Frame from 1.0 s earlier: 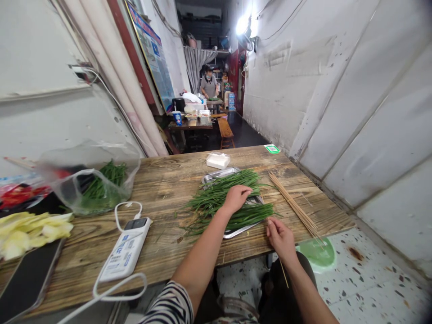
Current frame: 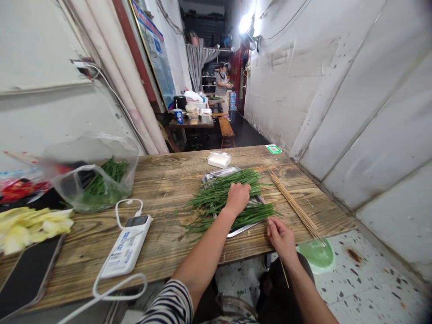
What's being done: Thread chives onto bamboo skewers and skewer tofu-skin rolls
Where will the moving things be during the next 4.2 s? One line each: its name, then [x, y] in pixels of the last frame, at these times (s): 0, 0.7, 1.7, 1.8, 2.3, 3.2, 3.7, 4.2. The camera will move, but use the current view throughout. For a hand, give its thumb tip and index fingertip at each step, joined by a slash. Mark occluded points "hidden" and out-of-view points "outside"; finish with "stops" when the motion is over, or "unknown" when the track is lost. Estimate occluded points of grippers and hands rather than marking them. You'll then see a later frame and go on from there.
left hand: [247, 192]/[250, 193] [257, 193]/[260, 194] [257, 194]/[260, 193] [257, 194]/[260, 193] [256, 194]/[260, 193] [257, 194]/[261, 194] [259, 203]/[267, 205] [247, 196]/[247, 194]

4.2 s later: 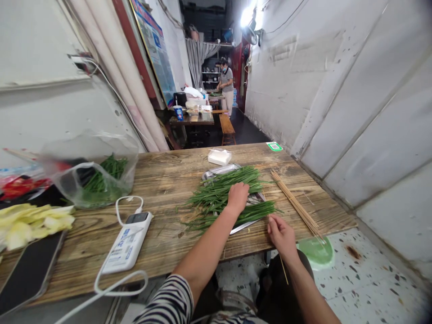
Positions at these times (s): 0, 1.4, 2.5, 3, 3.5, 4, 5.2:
left hand: [248, 194]/[248, 192] [256, 193]/[262, 193] [258, 192]/[261, 194] [258, 193]/[262, 195] [257, 193]/[262, 193] [261, 205]/[266, 204] [253, 192]/[255, 192]

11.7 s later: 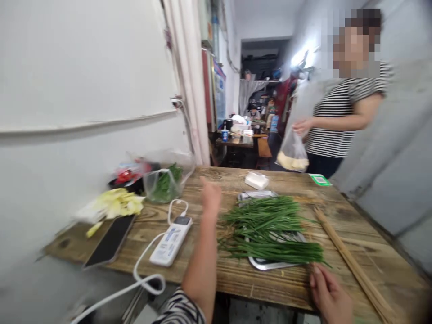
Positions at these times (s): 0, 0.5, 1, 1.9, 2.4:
bamboo skewer: [315, 286] [317, 299] [317, 299] [321, 310] [333, 272]
row of threaded green chives: [280, 252] [280, 251] [278, 250] [285, 253] [279, 232]
left hand: [221, 186]/[209, 178] [266, 219]/[263, 205] [264, 223]/[261, 212] [293, 249]/[291, 226] [295, 264]/[293, 219]
right hand: [314, 271]/[310, 265] [313, 269]/[307, 266] [313, 269]/[308, 265] [314, 270]/[308, 263] [316, 243]/[306, 237]

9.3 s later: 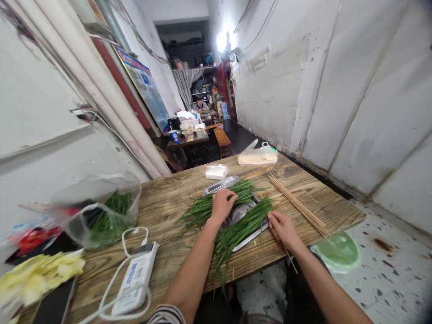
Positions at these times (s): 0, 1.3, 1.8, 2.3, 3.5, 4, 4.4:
left hand: [237, 196]/[237, 197] [253, 194]/[256, 191] [253, 194]/[255, 191] [254, 197]/[258, 194] [248, 195]/[251, 199] [251, 192]/[254, 193] [253, 192]/[256, 192]

